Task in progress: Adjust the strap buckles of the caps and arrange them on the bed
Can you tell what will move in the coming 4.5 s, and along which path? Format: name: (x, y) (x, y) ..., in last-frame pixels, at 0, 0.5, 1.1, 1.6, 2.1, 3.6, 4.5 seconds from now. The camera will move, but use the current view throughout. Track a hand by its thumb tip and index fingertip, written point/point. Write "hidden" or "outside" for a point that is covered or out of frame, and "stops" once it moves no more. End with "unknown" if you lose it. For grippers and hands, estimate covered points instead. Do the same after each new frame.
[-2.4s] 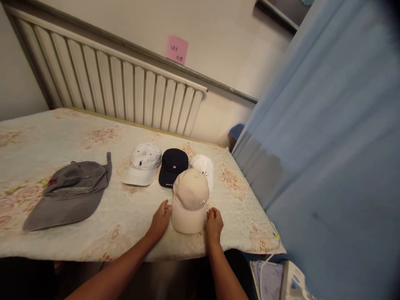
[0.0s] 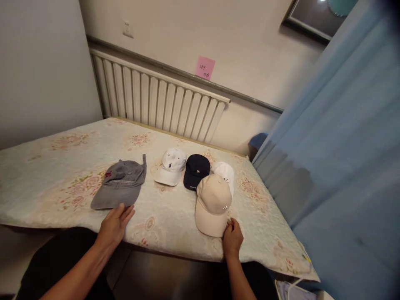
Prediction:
gray baseball cap: (121, 183) (123, 182) (114, 195) (163, 219) (168, 224) (151, 225) (144, 237)
left hand: (125, 205)/(124, 208) (123, 196)/(122, 192) (119, 208)/(122, 205) (163, 249)/(176, 233) (173, 271)/(180, 247) unknown
right hand: (231, 225)/(231, 218) (231, 225)/(230, 218) (229, 229)/(227, 224) (187, 230)/(183, 223) (183, 245)/(180, 241) (179, 270)/(174, 241) (178, 268)/(176, 249)

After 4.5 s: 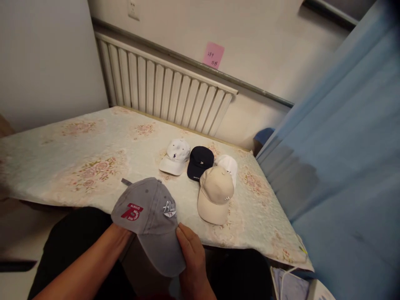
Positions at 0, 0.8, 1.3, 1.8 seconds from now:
gray baseball cap: (150, 218) (169, 217) (172, 222) (168, 225)
right hand: (181, 247)/(181, 230) (198, 233)/(199, 223) (197, 229)/(196, 221) (194, 230)/(192, 220)

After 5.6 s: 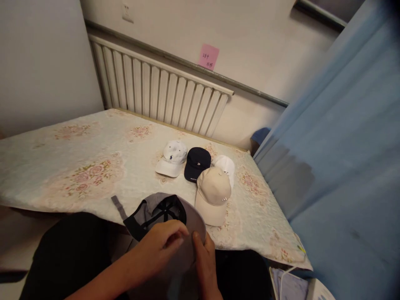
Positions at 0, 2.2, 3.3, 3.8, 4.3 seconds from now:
left hand: (182, 246)/(189, 248) (167, 205)/(170, 207) (165, 207)/(168, 203) (164, 210)/(166, 209) unknown
right hand: (195, 231)/(192, 225) (187, 226)/(183, 214) (190, 221)/(186, 216) (191, 225)/(190, 221) (192, 220)/(189, 213)

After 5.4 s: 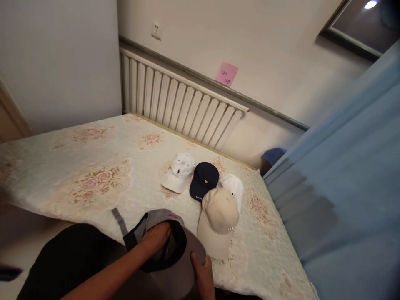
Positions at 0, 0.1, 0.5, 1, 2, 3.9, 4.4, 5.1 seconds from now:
gray baseball cap: (166, 247) (166, 248) (166, 248) (166, 248) (166, 248) (162, 228) (170, 238) (169, 236)
left hand: (169, 227)/(169, 231) (169, 227)/(169, 231) (170, 226)/(170, 231) (170, 226)/(170, 230) (169, 225)/(169, 229) (166, 219)/(170, 216) (157, 225)/(160, 223) (154, 230)/(149, 232)
right hand: (194, 251)/(195, 247) (194, 251)/(194, 247) (194, 251)/(194, 248) (194, 251)/(195, 248) (194, 251)/(194, 248) (188, 253)/(183, 241) (197, 246)/(196, 238) (193, 247)/(193, 241)

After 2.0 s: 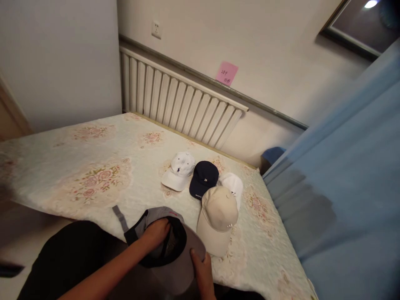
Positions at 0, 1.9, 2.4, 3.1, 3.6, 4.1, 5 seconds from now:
gray baseball cap: (166, 245) (162, 225) (170, 234) (169, 233) (170, 234) (171, 234) (174, 229)
left hand: (169, 223)/(169, 227) (166, 216)/(170, 214) (157, 222)/(160, 220) (154, 227)/(149, 229) (147, 227)/(146, 217) (166, 260)/(164, 250) (161, 248)/(168, 247)
right hand: (194, 248)/(194, 245) (188, 249)/(183, 237) (196, 242)/(196, 235) (193, 243)/(192, 238) (193, 246)/(192, 241) (193, 247)/(193, 241) (191, 247)/(192, 234)

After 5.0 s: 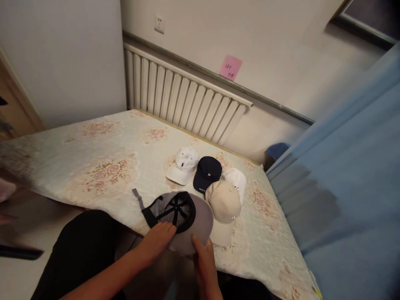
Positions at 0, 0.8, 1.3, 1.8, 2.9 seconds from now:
left hand: (167, 235)/(174, 235) (165, 239)/(170, 238) (171, 229)/(175, 218) (165, 210)/(162, 203) (152, 203)/(154, 199)

